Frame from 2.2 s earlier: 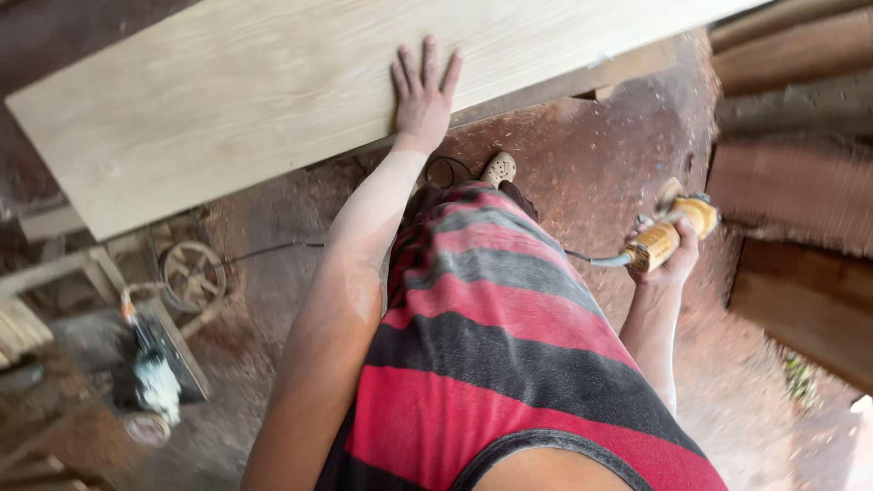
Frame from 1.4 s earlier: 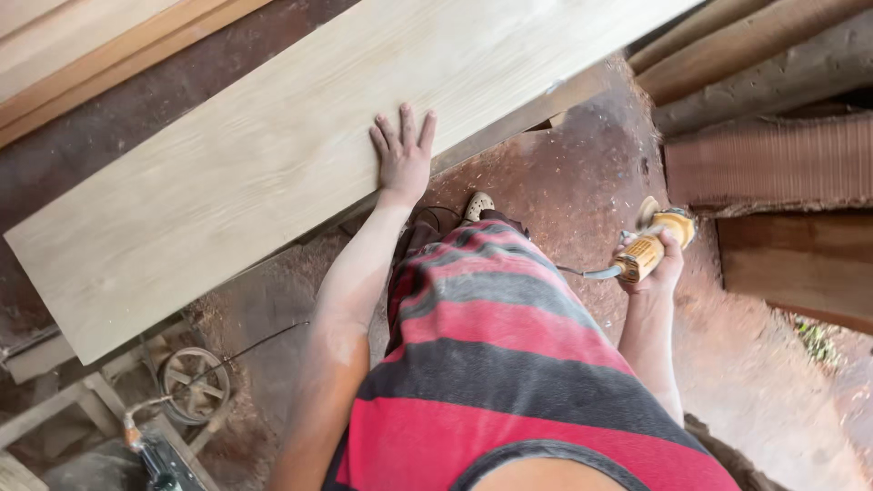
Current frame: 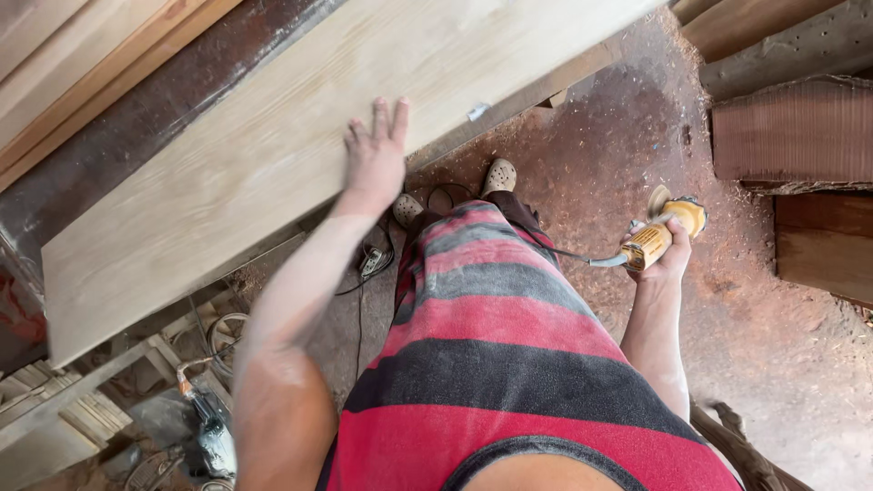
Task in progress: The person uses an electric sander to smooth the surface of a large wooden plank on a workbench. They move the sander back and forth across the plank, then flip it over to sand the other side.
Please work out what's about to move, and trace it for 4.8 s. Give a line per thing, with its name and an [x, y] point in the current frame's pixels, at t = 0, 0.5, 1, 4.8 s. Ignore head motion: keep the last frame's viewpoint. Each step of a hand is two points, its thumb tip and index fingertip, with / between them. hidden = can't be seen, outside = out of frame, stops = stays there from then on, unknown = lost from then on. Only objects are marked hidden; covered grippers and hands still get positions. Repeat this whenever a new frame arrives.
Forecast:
large pale wooden plank: [348, 116] [296, 103] [359, 62] hidden
yellow corded electric sander: [662, 235] [672, 221] [670, 210] [648, 31]
left hand: [386, 137]/[398, 90] [272, 118]/[315, 69] [325, 77]/[346, 71] unknown
right hand: [675, 218]/[655, 210] [683, 206]/[666, 200] [683, 192]/[660, 187] [669, 22]/outside

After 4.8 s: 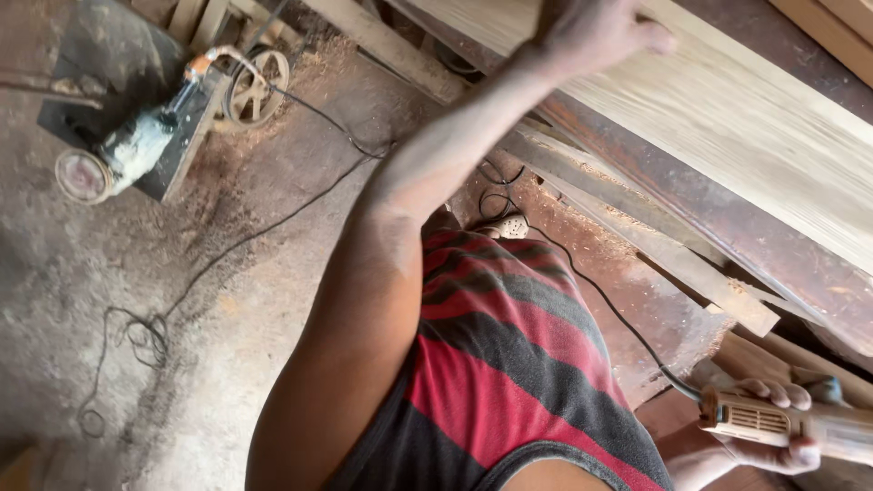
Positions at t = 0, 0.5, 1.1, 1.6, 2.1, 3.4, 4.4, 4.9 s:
large pale wooden plank: hidden [758, 130] [725, 111] [866, 232] [840, 266] [808, 198] hidden hidden
yellow corded electric sander: [791, 426] [801, 346] [818, 191] [825, 38] [838, 102] [608, 112] [614, 119] [633, 150]
right hand: [805, 441]/[814, 399] [803, 360]/[840, 324] [832, 171]/[832, 156] [752, 54]/[773, 43] [787, 105]/[803, 91] [567, 164]/[587, 125] [570, 158]/[588, 122] [585, 180]/[609, 151]

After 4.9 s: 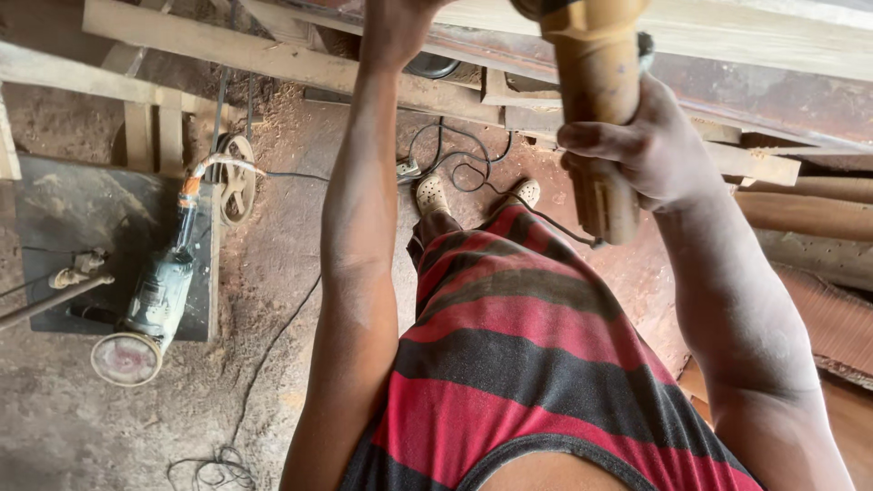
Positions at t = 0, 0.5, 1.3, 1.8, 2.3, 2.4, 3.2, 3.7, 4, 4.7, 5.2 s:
large pale wooden plank: hidden [655, 46] [776, 50] [698, 38] [688, 32] [691, 19] [674, 8] [696, 7] [679, 9] [733, 35] [716, 28]
yellow corded electric sander: [597, 82] [735, 118] [680, 94] [816, 116] outside outside [813, 86] [836, 81] [799, 84] outside outside
right hand: [568, 136]/[573, 95] [698, 155]/[701, 128] [649, 149]/[654, 108] [782, 145]/[778, 119] outside outside [786, 120]/[785, 97] [809, 104]/[801, 92] [779, 117]/[776, 98] outside outside

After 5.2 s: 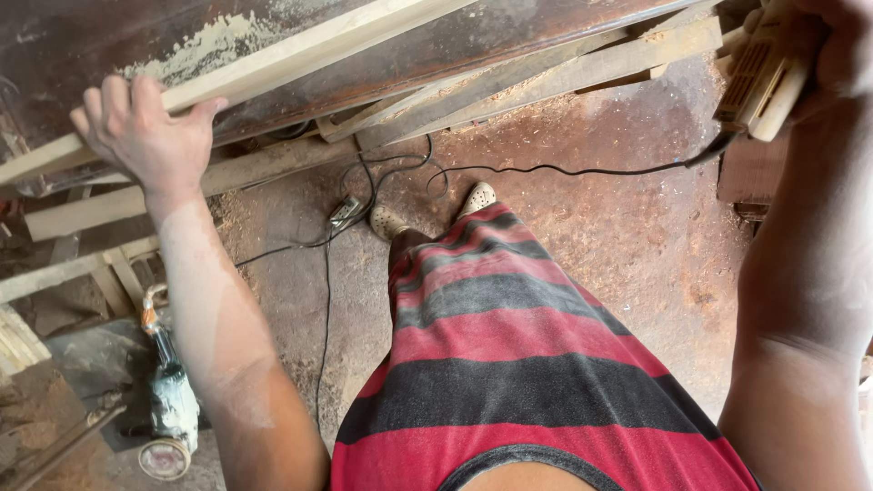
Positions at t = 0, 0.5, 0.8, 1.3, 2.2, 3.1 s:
large pale wooden plank: [396, 16] [350, 21] [365, 12] outside [398, 7] [355, 22]
yellow corded electric sander: [777, 55] [441, 71] [469, 65] [766, 33] [682, 43] [487, 71]
left hand: [213, 111]/[166, 104] [225, 95]/[168, 90] [223, 90]/[174, 85] [191, 118]/[143, 119] [87, 147]/[44, 148] [169, 118]/[119, 115]
right hand: [776, 22]/[768, 9] [425, 120]/[435, 91] [456, 115]/[463, 79] [747, 31]/[739, 24] [655, 85]/[661, 64] [474, 120]/[479, 77]

